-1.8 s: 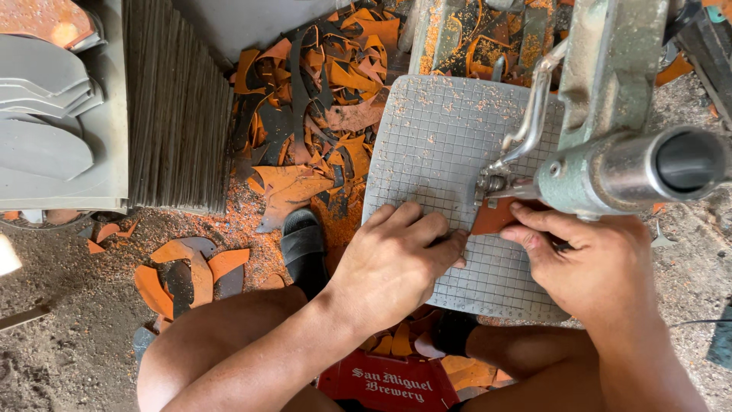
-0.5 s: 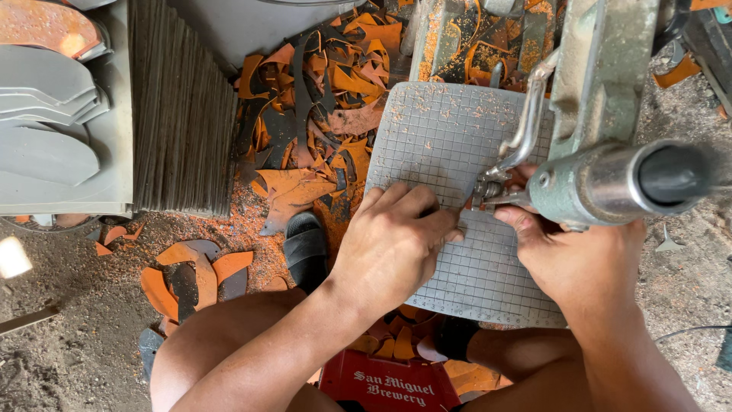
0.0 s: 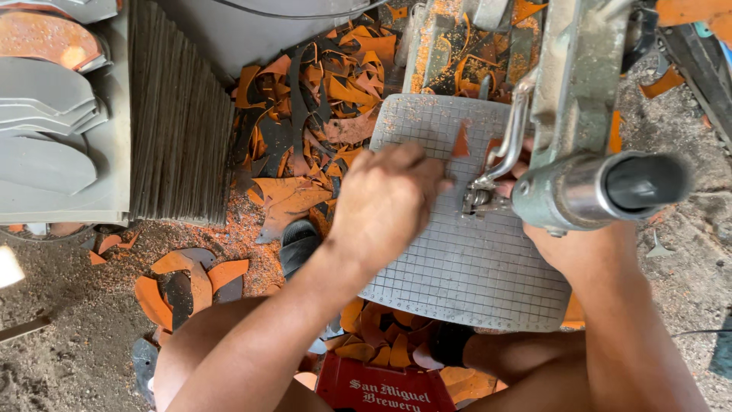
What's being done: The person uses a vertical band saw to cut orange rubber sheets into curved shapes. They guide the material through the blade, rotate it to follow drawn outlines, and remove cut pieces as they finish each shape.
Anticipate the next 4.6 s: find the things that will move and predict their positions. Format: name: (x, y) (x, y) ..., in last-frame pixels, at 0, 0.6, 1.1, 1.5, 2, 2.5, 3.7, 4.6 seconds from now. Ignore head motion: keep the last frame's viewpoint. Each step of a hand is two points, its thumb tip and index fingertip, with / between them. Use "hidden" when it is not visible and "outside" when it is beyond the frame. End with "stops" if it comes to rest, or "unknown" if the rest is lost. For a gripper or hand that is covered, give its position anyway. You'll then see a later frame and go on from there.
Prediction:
large red-orange rubber sheet with drawn outlines: hidden (588, 197) (588, 197) (588, 197) (588, 197) (588, 197) outside outside
narrow red-orange rubber strip: hidden (596, 205) (596, 205) (596, 205) (663, 279) (555, 310) hidden hidden
small curved orange rubber piece: (509, 162) (507, 335) hidden hidden hidden hidden hidden hidden
left hand: (443, 185)/(432, 180) (322, 174)/(293, 166) (470, 328)/(458, 311) (531, 314)/(520, 309) (455, 321)/(445, 309) (541, 313)/(530, 309) (510, 383)/(499, 358) (431, 385)/(427, 366)
right hand: (508, 193)/(522, 164) (642, 305)/(645, 267) (622, 302)/(620, 291) (604, 244)/(633, 221) (698, 290)/(704, 305) (597, 279)/(597, 255) (711, 294)/(711, 274) outside

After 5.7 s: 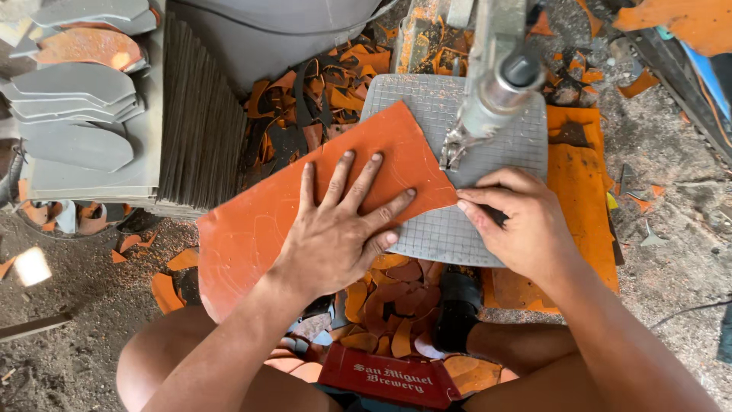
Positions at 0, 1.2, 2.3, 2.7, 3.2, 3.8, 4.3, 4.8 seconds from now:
large red-orange rubber sheet with drawn outlines: (315, 206) (319, 104) (324, 203) (330, 226) (340, 262) (476, 338) (466, 206) (452, 134)
left hand: (398, 237)/(413, 190) (408, 199)/(414, 110) (429, 206)/(380, 139) (431, 204)/(374, 141) (439, 206)/(371, 154) (423, 314)/(399, 265) (464, 275)/(438, 204) (440, 257)/(440, 206)
right hand: (460, 203)/(460, 190) (457, 199)/(467, 191) (463, 197)/(469, 180) (461, 194)/(470, 176) (461, 194)/(470, 178) (442, 284)/(440, 233) (469, 265)/(476, 217) (471, 271)/(474, 211)

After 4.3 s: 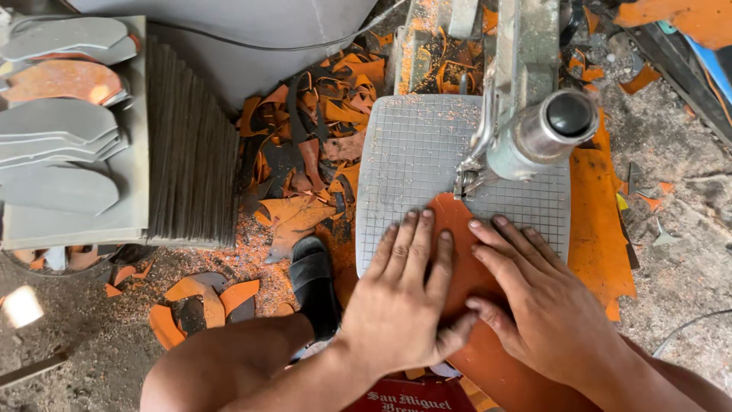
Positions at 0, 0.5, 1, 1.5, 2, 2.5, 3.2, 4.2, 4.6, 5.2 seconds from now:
large red-orange rubber sheet with drawn outlines: (509, 326) (515, 318) (520, 319) (520, 314) (525, 308) (531, 301) (550, 294) (539, 274) (540, 263) (542, 252)
left hand: (471, 310)/(440, 233) (445, 291)/(442, 235) (444, 287)/(442, 234) (439, 283)/(441, 232) (442, 279)/(441, 226) (442, 273)/(435, 217) (450, 269)/(434, 216) (402, 281)/(408, 222) (405, 274)/(410, 218) (411, 267)/(408, 210)
right hand: (475, 297)/(480, 245) (477, 302)/(478, 237) (475, 296)/(476, 234) (477, 287)/(475, 232) (482, 269)/(473, 227) (487, 254)/(474, 221) (488, 250)/(496, 221) (434, 289)/(476, 218) (435, 288)/(480, 217) (442, 280)/(477, 202)

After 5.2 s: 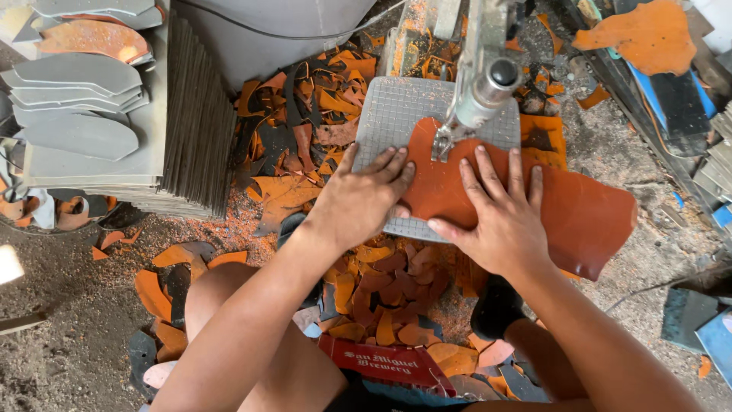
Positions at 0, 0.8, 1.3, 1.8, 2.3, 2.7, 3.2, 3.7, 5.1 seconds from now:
large red-orange rubber sheet with drawn outlines: (517, 200) (522, 181) (519, 157) (516, 142) (512, 127) (505, 117) (489, 95) (459, 86) (396, 84)
left hand: (408, 212)/(409, 164) (417, 207)/(412, 159) (431, 212)/(419, 164) (441, 205)/(419, 159) (445, 200)/(418, 158) (447, 192)/(419, 154) (429, 189)/(415, 163) (396, 172)/(408, 154) (418, 183)/(399, 152)
right hand: (433, 227)/(466, 163) (442, 229)/(469, 152) (460, 225)/(470, 151) (468, 217)/(478, 155) (474, 207)/(480, 141) (482, 197)/(493, 139) (489, 176)/(499, 123) (507, 121)/(516, 104) (488, 177)/(469, 163)

